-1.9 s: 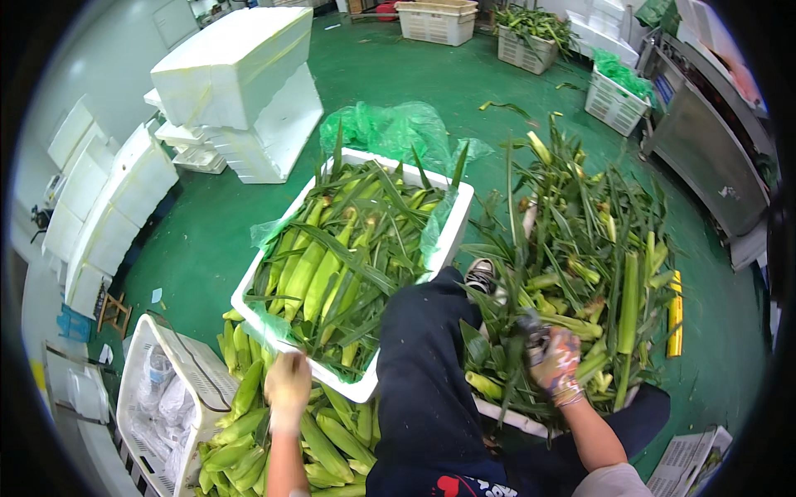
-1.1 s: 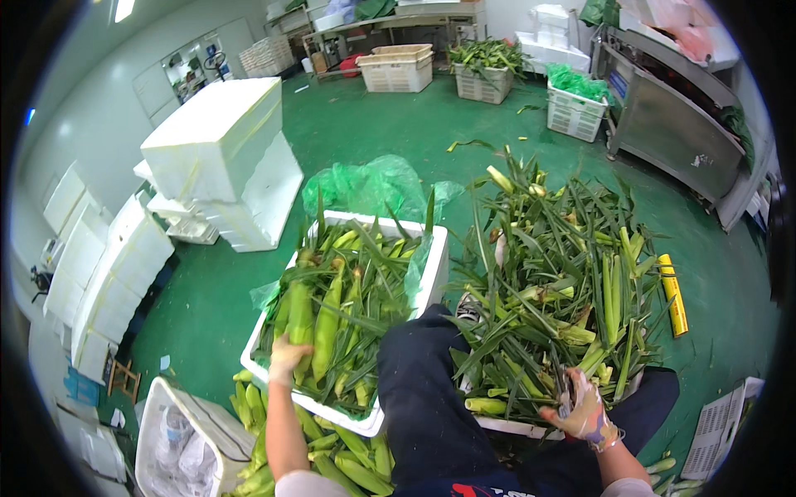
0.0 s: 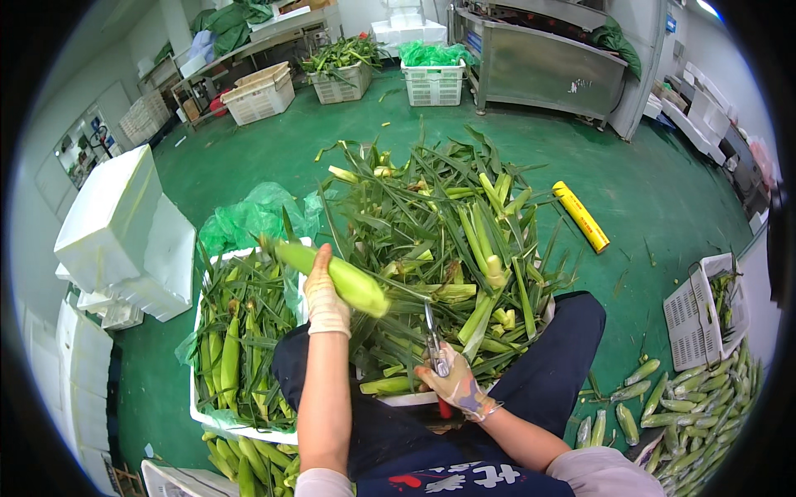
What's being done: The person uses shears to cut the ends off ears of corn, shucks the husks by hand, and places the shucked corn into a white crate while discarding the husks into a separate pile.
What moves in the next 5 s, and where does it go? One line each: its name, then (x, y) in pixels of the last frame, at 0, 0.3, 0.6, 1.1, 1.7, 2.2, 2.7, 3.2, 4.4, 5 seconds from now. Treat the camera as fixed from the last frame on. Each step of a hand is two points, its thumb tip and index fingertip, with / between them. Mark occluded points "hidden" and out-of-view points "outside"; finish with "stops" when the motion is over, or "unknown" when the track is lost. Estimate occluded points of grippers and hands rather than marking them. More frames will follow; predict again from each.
red-handled shears: (437, 354) (449, 326) (466, 309) (481, 291) (469, 340) (410, 397) (391, 366) (382, 279) (426, 312) (444, 349)
green ear of corn: (333, 276) (393, 276) (386, 296) (379, 347) (231, 474) hidden hidden hidden hidden hidden
green ear of corn: (230, 358) (230, 358) (230, 358) (230, 358) (230, 358) (218, 317) (325, 320) (351, 342) (371, 298) (388, 364)
left hand: (332, 250)/(333, 255) (382, 325)/(360, 293) (379, 335)/(361, 302) (361, 334)/(381, 326) (236, 397)/(225, 394) (191, 293)/(203, 293) (287, 297)/(302, 298) (339, 319)/(342, 308) (379, 323)/(350, 299) (382, 364)/(403, 355)
right hand: (413, 373)/(426, 355) (425, 342)/(433, 300) (450, 334)/(452, 332) (456, 310)/(456, 302) (456, 358)/(462, 349) (399, 428)/(412, 381) (376, 373)/(398, 348) (358, 285)/(367, 276) (404, 336)/(410, 285) (432, 376)/(421, 356)

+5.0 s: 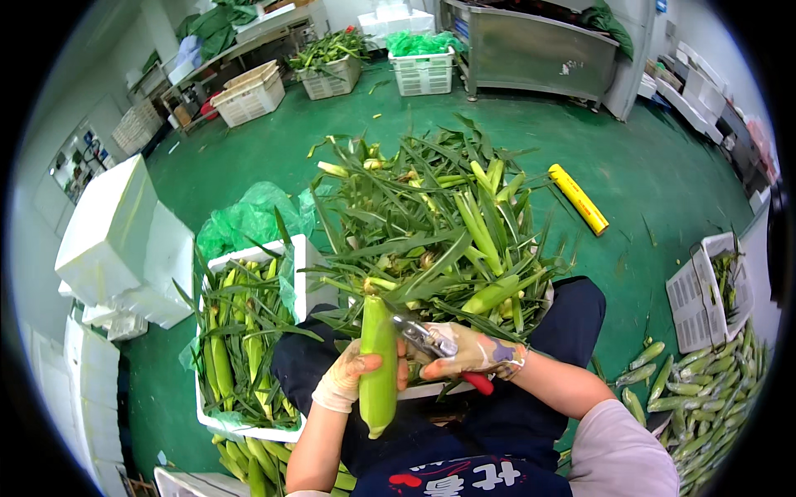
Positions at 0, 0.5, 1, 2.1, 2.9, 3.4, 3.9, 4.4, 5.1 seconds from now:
red-handled shears: (435, 345) (458, 279) (458, 294) (420, 313) (427, 362) (467, 349) (481, 358) (367, 358) (409, 322)
green ear of corn: (378, 363) (241, 474) hidden hidden hidden hidden hidden hidden hidden
green ear of corn: (255, 348) (255, 348) (244, 363) (356, 314) (384, 374) outside hidden hidden hidden
green ear of corn: (223, 363) (223, 363) (223, 363) (223, 363) (223, 363) (223, 363) (217, 348) (268, 287) (318, 266)
left hand: (371, 363)/(395, 353) (272, 487)/(267, 487) (245, 350)/(238, 347) (355, 346)/(333, 308) (351, 344)/(390, 356) outside (233, 362)/(216, 359) (242, 265)/(252, 266) (332, 306)/(303, 271)
right hand: (423, 374)/(412, 354) (463, 295)/(471, 274) (447, 321)/(451, 278) (395, 344)/(395, 297) (417, 380)/(414, 363) (459, 361)/(450, 364) (476, 369)/(468, 365) (351, 391)/(380, 344) (384, 350)/(391, 301)

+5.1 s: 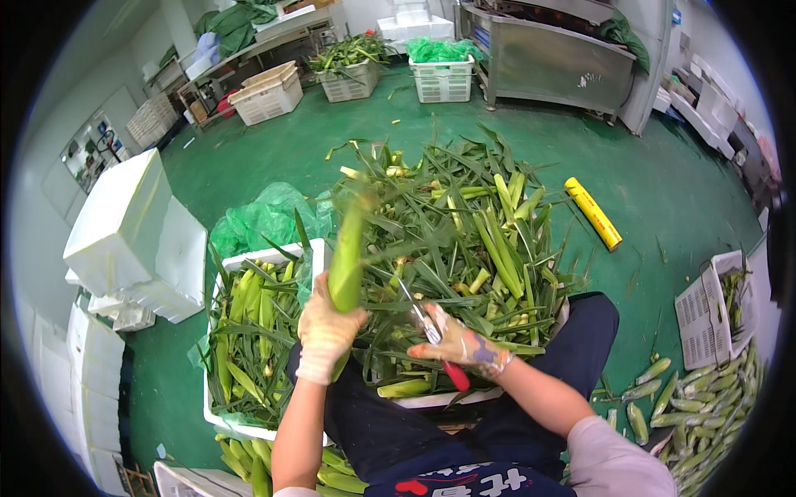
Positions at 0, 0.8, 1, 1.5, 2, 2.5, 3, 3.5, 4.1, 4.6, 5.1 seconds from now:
red-handled shears: (430, 331) (428, 386) (433, 378) (445, 382) (453, 291) (451, 291) (386, 348) (476, 357) (478, 248) (457, 286) (474, 272)
green ear of corn: (345, 273) (382, 342) (357, 344) (385, 380) hidden hidden hidden hidden hidden hidden hidden
green ear of corn: (265, 317) (265, 317) (265, 317) (265, 317) (265, 317) (271, 308) (303, 325) (382, 339) (442, 253) (423, 273) (412, 272)
left hand: (356, 313)/(328, 277) (399, 341)/(379, 322) (378, 341)/(362, 323) (391, 401)/(398, 373) (327, 496)/(325, 492) (278, 328)/(273, 333) (288, 365)/(264, 335) (334, 370)/(316, 349) (397, 223)/(411, 211) (436, 278)/(414, 253) (412, 301)/(399, 260)
right hand: (406, 358)/(413, 310) (409, 414)/(427, 360) (415, 408)/(421, 352) (430, 405)/(416, 371) (444, 315)/(457, 286) (436, 307)/(452, 272) (372, 375)/(384, 318) (465, 371)/(472, 350) (462, 278)/(482, 224) (436, 313)/(441, 276) (463, 303)/(463, 262)

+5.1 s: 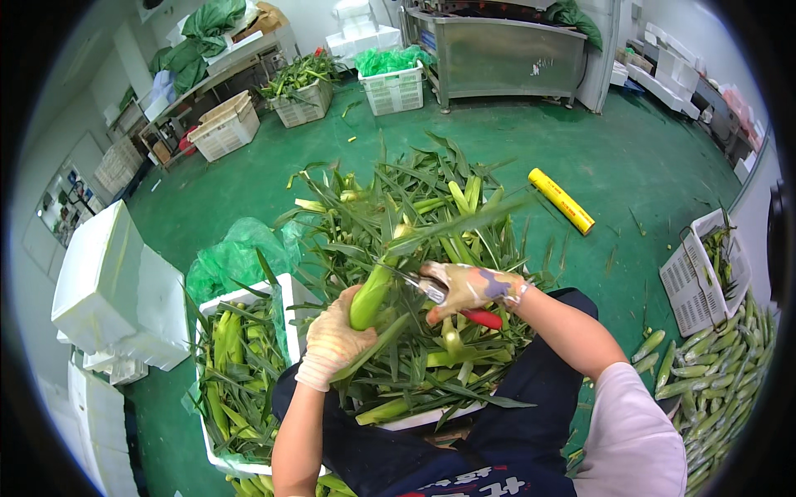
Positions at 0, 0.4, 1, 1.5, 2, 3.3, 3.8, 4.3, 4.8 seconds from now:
red-handled shears: (434, 291) (429, 309) (456, 262) (429, 298) (409, 376) (405, 359) (435, 380) (432, 304) (415, 337)
green ear of corn: (369, 301) (370, 310) (347, 350) (243, 443) hidden hidden hidden hidden hidden
green ear of corn: hidden hidden hidden hidden (275, 395) (330, 308) (326, 313) (295, 316) (354, 340)
left hand: (375, 329)/(357, 289) (380, 339)/(369, 298) (364, 359)/(366, 329) (217, 451)/(215, 434) (250, 460)/(239, 456) (287, 289)/(304, 288) (292, 286)/(303, 288) (273, 291)/(278, 289) (352, 375)/(328, 352)
right hand: (426, 325)/(423, 281) (418, 334)/(423, 323) (420, 290)/(428, 276) (429, 324)/(437, 293) (422, 384)/(420, 359) (385, 379)/(418, 334) (410, 394)/(427, 364) (421, 316)/(437, 293) (401, 367)/(393, 338)

